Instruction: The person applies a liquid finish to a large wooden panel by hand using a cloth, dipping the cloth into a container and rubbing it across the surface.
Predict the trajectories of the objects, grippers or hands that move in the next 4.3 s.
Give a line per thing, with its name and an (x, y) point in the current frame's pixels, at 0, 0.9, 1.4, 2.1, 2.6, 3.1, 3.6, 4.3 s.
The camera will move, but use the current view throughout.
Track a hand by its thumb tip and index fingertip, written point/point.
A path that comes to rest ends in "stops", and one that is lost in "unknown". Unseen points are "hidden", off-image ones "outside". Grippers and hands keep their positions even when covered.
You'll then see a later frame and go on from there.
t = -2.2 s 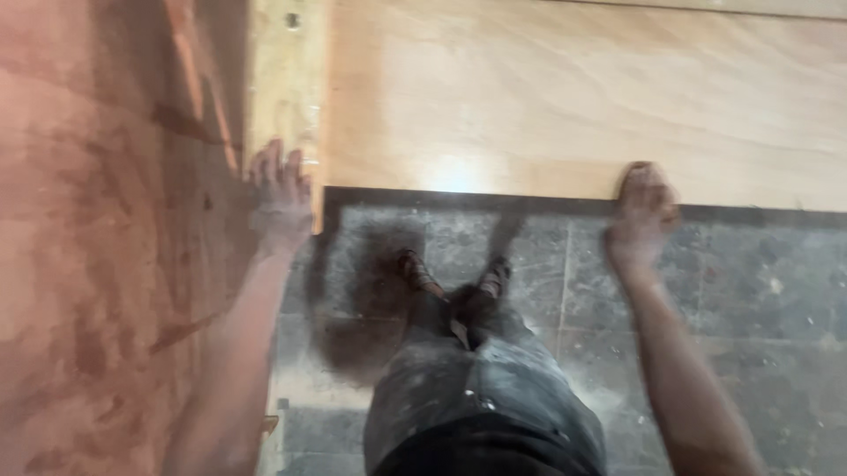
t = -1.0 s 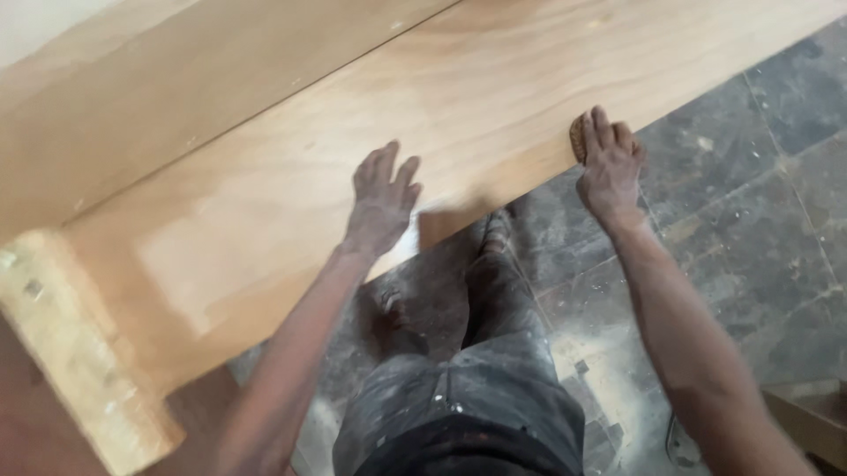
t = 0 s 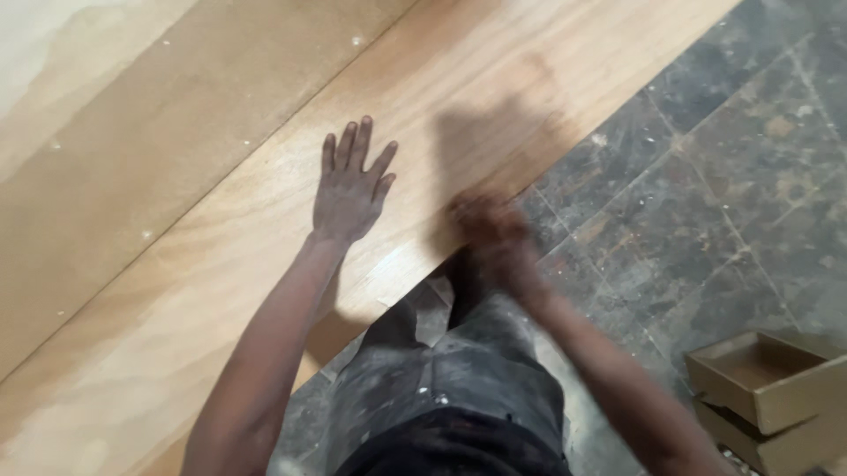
brown ribbed cloth: (467, 214) (639, 61) outside outside outside (455, 78) (463, 162) outside
left hand: (393, 178)/(394, 143) (398, 161)/(399, 129) (396, 158)/(390, 121) (375, 160)/(373, 128) (370, 163)/(370, 129) (370, 167)/(367, 131) (326, 213)/(324, 182) (339, 215)/(339, 182)
right hand: (484, 232)/(461, 204) (638, 91)/(647, 44) outside outside outside (464, 69)/(456, 28) (462, 176)/(454, 152) outside

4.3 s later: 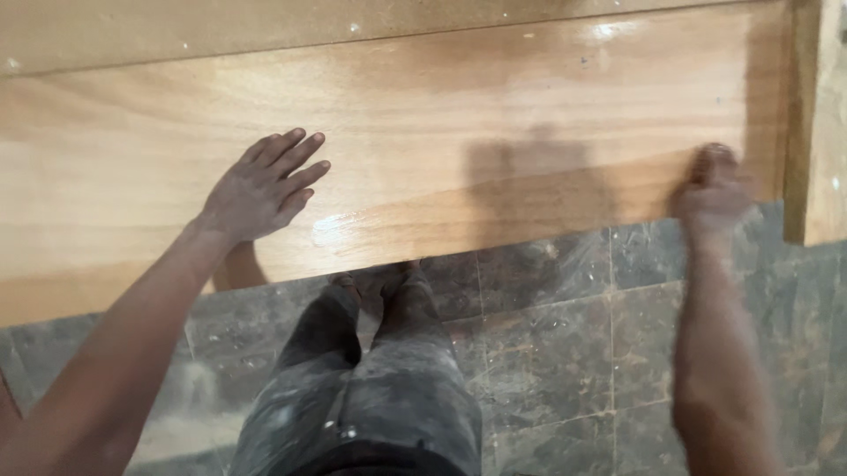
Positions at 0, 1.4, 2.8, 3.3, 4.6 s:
brown ribbed cloth: (707, 161) outside (800, 44) (461, 119) outside
left hand: (313, 192)/(328, 161) outside (317, 111)/(303, 73) (212, 184)/(171, 161) outside
right hand: (703, 172)/(701, 162) outside (789, 79)/(809, 34) (464, 150)/(451, 117) outside

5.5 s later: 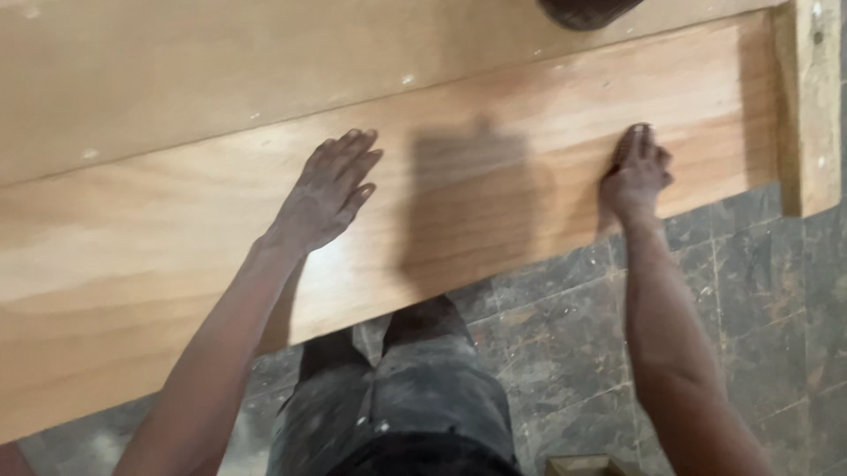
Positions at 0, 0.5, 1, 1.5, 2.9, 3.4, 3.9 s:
brown ribbed cloth: (627, 145) (683, 127) (477, 183) (678, 125) (79, 304) (282, 256) outside
left hand: (367, 190)/(373, 151) (421, 197)/(424, 161) (397, 196)/(397, 155) (358, 193)/(357, 150) outside outside outside
right hand: (615, 175)/(637, 128) (668, 153)/(692, 112) (503, 206)/(480, 177) (649, 150)/(683, 108) (127, 329)/(78, 306) (296, 266)/(269, 237) (7, 358)/outside

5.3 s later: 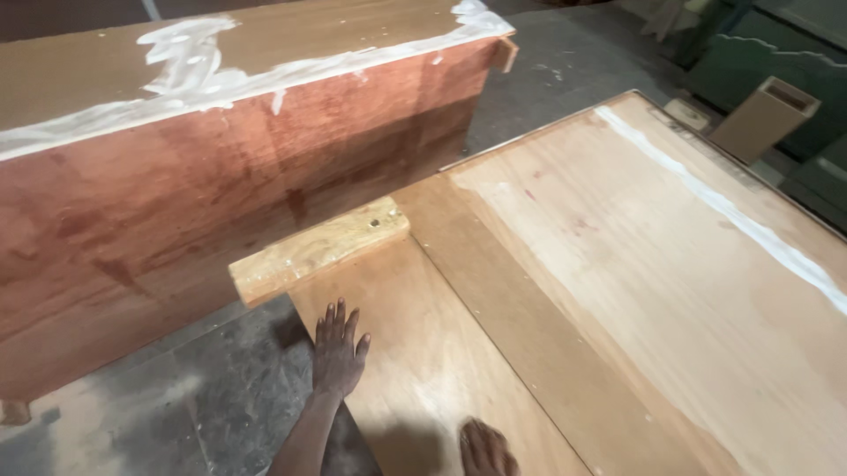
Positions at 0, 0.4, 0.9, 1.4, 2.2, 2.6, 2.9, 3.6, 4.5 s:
brown ribbed cloth: (476, 436) outside outside outside outside outside outside outside (342, 330)
dark metal can of finish: outside outside outside outside outside outside outside outside (398, 307)
left hand: (368, 341)/(356, 313) (471, 453)/(469, 416) outside outside outside outside outside outside (321, 351)/(333, 333)
right hand: (452, 451)/(446, 408) outside outside outside outside outside outside outside (418, 365)/(394, 346)

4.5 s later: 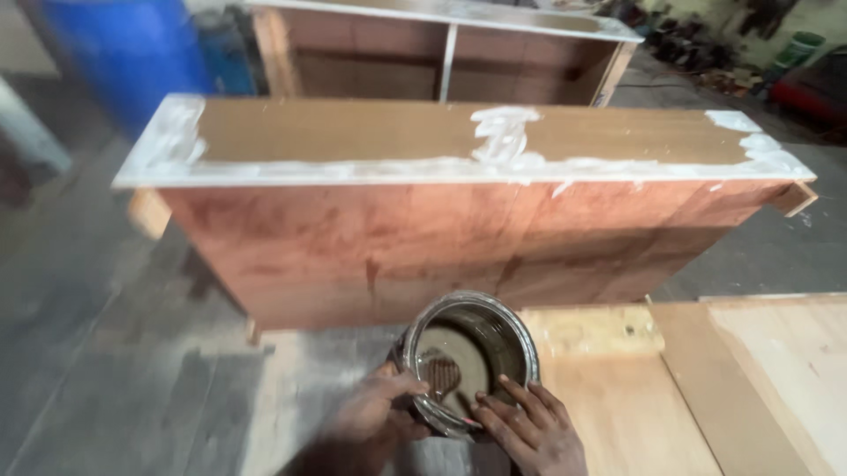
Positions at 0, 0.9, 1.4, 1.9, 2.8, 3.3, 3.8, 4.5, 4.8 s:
brown ribbed cloth: (439, 374) hidden hidden (587, 116) (598, 153) (602, 226) (590, 262) (593, 230) (594, 215)
dark metal can of finish: (463, 366) (595, 145) (572, 70) (609, 76) (622, 125) (623, 204) (613, 243) (605, 210) (626, 200)
left hand: (421, 388)/(432, 374) (545, 203)/(558, 207) (517, 136)/(543, 121) (569, 129)/(565, 136) (581, 157)/(578, 160) (592, 226)/(585, 228) (586, 265)/(580, 268) (565, 245)/(563, 247) (584, 237)/(584, 234)
right hand: (501, 433)/(483, 406) (537, 201)/(532, 186) (570, 135)/(568, 118) (605, 122)/(604, 116) (625, 164)/(623, 170) (664, 247)/(647, 259) (647, 266)/(635, 277) (605, 238)/(602, 228) (619, 242)/(617, 228)

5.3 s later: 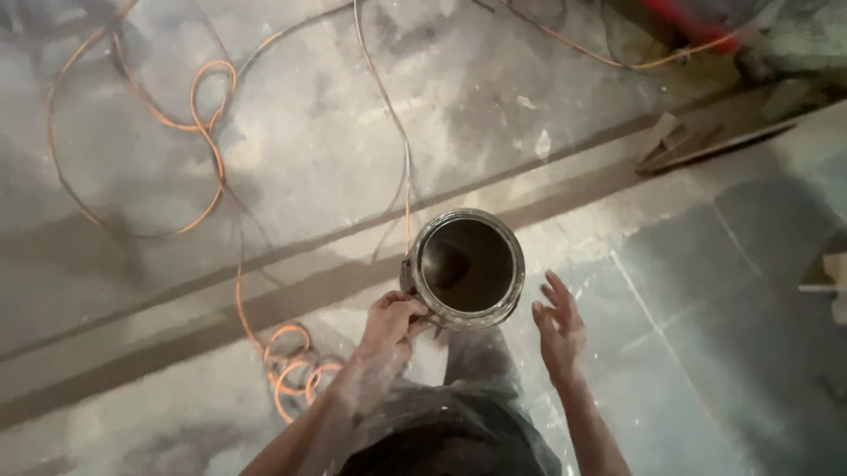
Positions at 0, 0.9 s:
brown ribbed cloth: (446, 264) (357, 362)
dark metal can of finish: (463, 268) (384, 366)
left hand: (419, 309)/(413, 301) (329, 412)/(328, 398)
right hand: (533, 309)/(544, 281) (423, 387)/(412, 366)

